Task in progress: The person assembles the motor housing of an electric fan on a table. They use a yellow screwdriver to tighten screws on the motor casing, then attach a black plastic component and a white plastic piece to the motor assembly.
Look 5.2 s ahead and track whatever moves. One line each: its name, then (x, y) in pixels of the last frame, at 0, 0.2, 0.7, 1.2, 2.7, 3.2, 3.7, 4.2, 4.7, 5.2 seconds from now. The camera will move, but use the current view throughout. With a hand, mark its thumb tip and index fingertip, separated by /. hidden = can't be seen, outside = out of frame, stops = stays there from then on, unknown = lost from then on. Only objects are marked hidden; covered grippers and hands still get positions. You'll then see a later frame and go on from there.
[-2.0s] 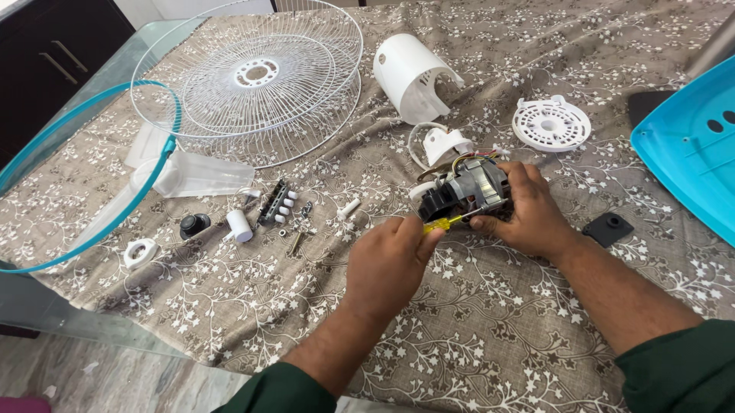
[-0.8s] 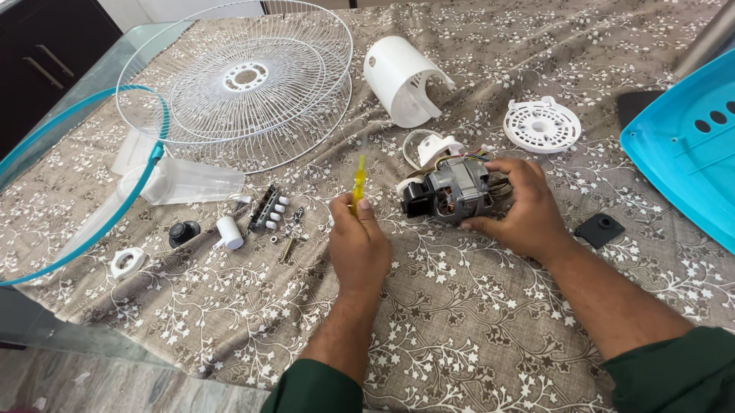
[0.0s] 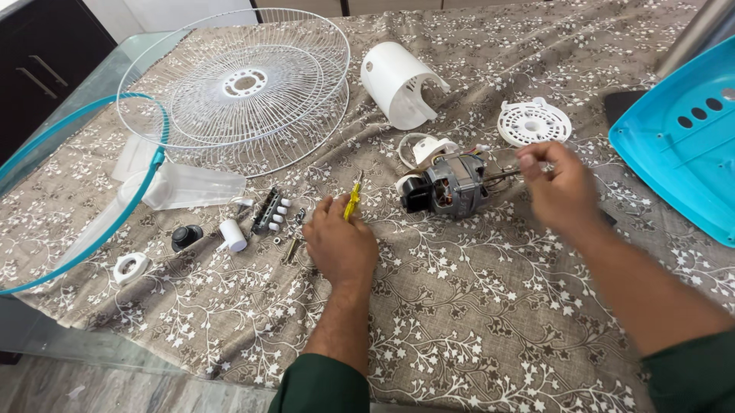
black plastic cover plate: (608, 219) (590, 231) (560, 213) (518, 172) (473, 205) (445, 207) (435, 194) (437, 194) (458, 203) (457, 213)
white plastic tube knob: hidden hidden hidden (338, 198) (359, 231) stops
left hand: (356, 218)/(344, 198) (357, 220)/(342, 200) (351, 223)/(340, 202) (340, 204)/(332, 194) (433, 208)/(417, 202) (440, 218)/(423, 200) (439, 217)/(417, 205) (440, 217)/(420, 205) (447, 222)/(419, 204) (433, 214)/(416, 203)
right hand: (518, 159)/(521, 158) (570, 222)/(586, 184) (551, 230)/(570, 214) (517, 184)/(524, 168) (482, 209)/(475, 207) (456, 227)/(461, 213) (447, 224)/(449, 183) (445, 225)/(449, 189) (455, 218)/(473, 217) (446, 227)/(457, 216)

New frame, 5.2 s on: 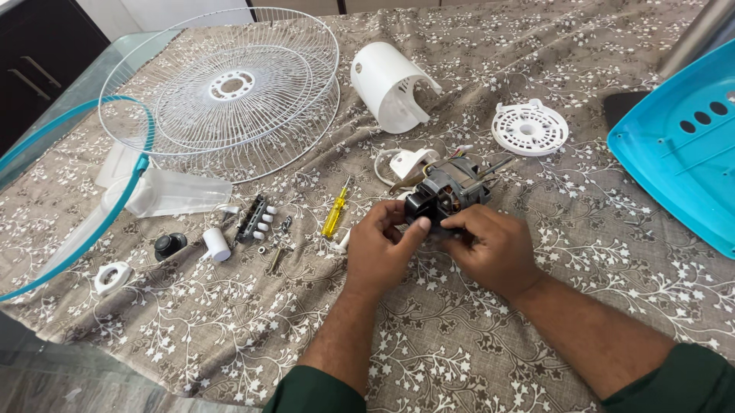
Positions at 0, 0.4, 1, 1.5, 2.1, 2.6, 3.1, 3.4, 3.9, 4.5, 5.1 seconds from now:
black plastic cover plate: (443, 227) (456, 210) (441, 208) (440, 209) (493, 188) (448, 224) (452, 208) (440, 217) (434, 210) (430, 204) (445, 217)
left hand: (425, 222)/(408, 210) (414, 213)/(409, 210) (418, 223)/(412, 211) (416, 217)/(413, 207) (416, 226)/(411, 209) (417, 231)/(412, 209) (421, 235)/(410, 208) (427, 231)/(412, 208) (423, 224)/(412, 208) (426, 220)/(412, 209) (444, 235)/(412, 210)
right hand: (437, 236)/(448, 224) (460, 219)/(473, 208) (442, 240)/(449, 218) (449, 228)/(462, 200) (490, 197)/(502, 182) (457, 232)/(460, 210) (459, 220)/(467, 197) (442, 231)/(460, 218) (439, 231)/(450, 223) (444, 227)/(459, 178) (451, 225)/(466, 223)

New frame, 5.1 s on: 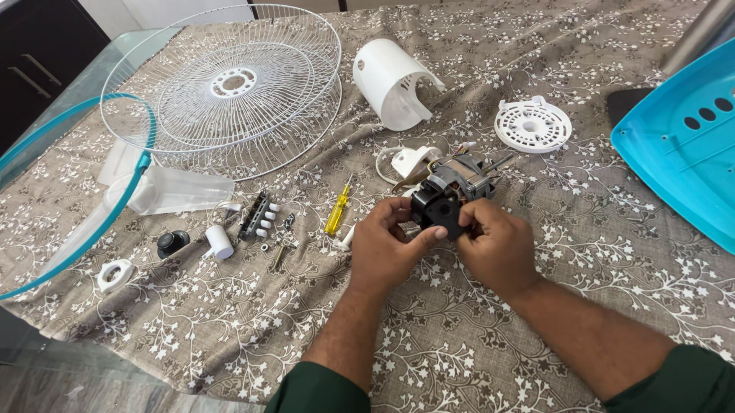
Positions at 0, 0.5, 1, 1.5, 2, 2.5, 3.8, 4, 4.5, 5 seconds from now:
black plastic cover plate: (444, 215) (455, 239) (464, 217) (433, 261) (426, 231) (426, 229) (437, 248) (431, 253) (318, 278) (350, 268)
white plastic tube knob: (348, 239) (348, 239) (348, 239) (348, 239) (382, 242) (415, 246) (329, 250) stops
left hand: (444, 233)/(412, 207) (410, 213)/(408, 202) (359, 208)/(354, 197) (314, 226)/(308, 221) (386, 262)/(378, 250) (417, 263)/(412, 262) (227, 274)/(211, 268) (229, 282)/(213, 277) (220, 283)/(197, 257) (243, 281)/(212, 256)
right hand: (451, 223)/(466, 221) (437, 239)/(448, 239) (468, 221)/(480, 228) (431, 266)/(438, 256) (441, 235)/(425, 231) (440, 240)/(426, 223) (445, 249)/(440, 245) (439, 253)/(439, 249) (323, 279)/(310, 248) (358, 272)/(347, 244)

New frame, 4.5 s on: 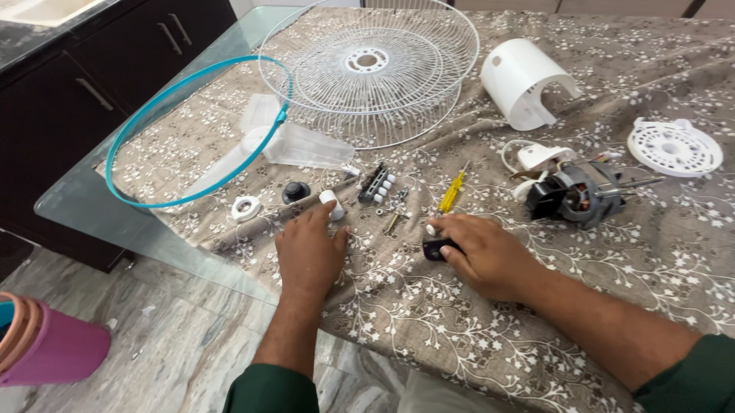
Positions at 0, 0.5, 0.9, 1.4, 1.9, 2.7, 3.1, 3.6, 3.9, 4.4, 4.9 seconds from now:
grey fan motor assembly: (578, 195) (578, 195) (578, 195) (578, 195) (615, 209) (623, 224) (620, 222) (611, 215) (613, 217) stops
black plastic cover plate: (439, 249) (475, 246) (594, 250) (653, 253) (690, 232) (681, 252) (669, 252) (647, 266) (647, 268) (649, 266) (629, 263)
white plastic gear shaft: hidden hidden hidden hidden hidden hidden hidden hidden hidden (548, 233) (617, 287)
left hand: (345, 233)/(330, 206) (375, 234)/(356, 205) (510, 273)/(490, 210) (558, 243)/(517, 185) (651, 261)/(580, 217) (620, 280)/(589, 253) (543, 250)/(559, 227) (546, 217)/(553, 212) (550, 219)/(563, 197) (556, 245)/(540, 227) (627, 299)/(622, 291)
right hand: (446, 251)/(435, 220) (484, 252)/(475, 224) (604, 260)/(603, 245) (654, 260)/(660, 256) (695, 234)/(673, 231) (678, 259)/(664, 245) (663, 260)/(672, 250) (643, 274)/(653, 264) (644, 277)/(656, 266) (644, 282)/(640, 263) (638, 284)/(630, 255)

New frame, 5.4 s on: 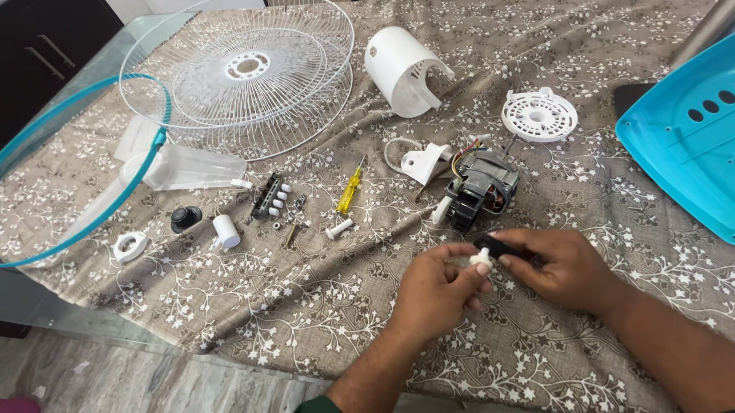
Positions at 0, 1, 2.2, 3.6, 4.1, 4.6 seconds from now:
grey fan motor assembly: (482, 188) (482, 188) (482, 188) (482, 184) (468, 173) (461, 175)
black plastic cover plate: (496, 245) (502, 247) (502, 242) (505, 224) (516, 224) (461, 216)
white plastic gear shaft: (481, 260) (483, 255) (489, 275) (510, 238) (526, 232) (471, 219)
left hand: (487, 268)/(481, 254) (490, 267)/(479, 253) (490, 265)/(476, 247) (469, 229)/(444, 184) (436, 197)/(417, 168) (424, 184)/(421, 167)
right hand: (505, 265)/(495, 238) (500, 270)/(502, 241) (503, 256)/(504, 237) (517, 264)/(514, 230) (543, 256)/(518, 214) (485, 237)/(466, 210)

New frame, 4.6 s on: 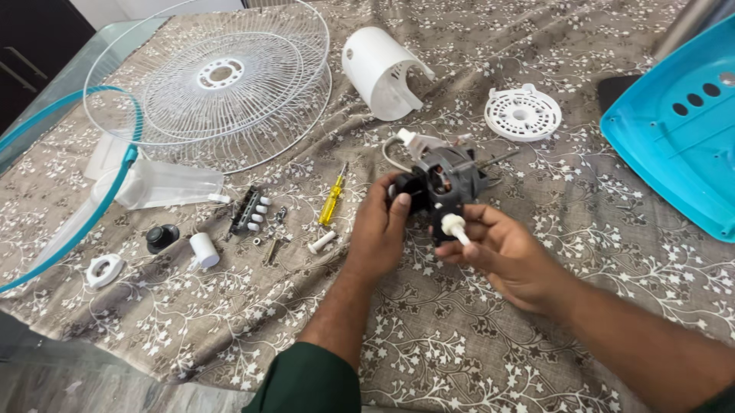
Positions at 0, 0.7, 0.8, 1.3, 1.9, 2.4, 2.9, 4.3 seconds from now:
black plastic cover plate: (444, 225) (430, 209) (430, 209) (427, 209) (425, 207) (427, 206) (427, 206) (429, 212)
white plastic gear shaft: (455, 227) (438, 214) (436, 214) (438, 216) (439, 215) (440, 213) (442, 215) (443, 224)
left hand: (405, 193)/(402, 176) (413, 204)/(412, 181) (413, 203)/(410, 179) (422, 212)/(413, 181) (425, 210)/(411, 185) (435, 237)/(412, 176) (432, 231)/(419, 180) (440, 236)/(423, 186)
right hand: (468, 247)/(450, 217) (446, 235)/(446, 206) (439, 243)/(444, 215) (447, 228)/(454, 217) (446, 226)/(454, 223) (449, 220)/(453, 235) (448, 219)/(468, 242) (438, 235)/(449, 213)

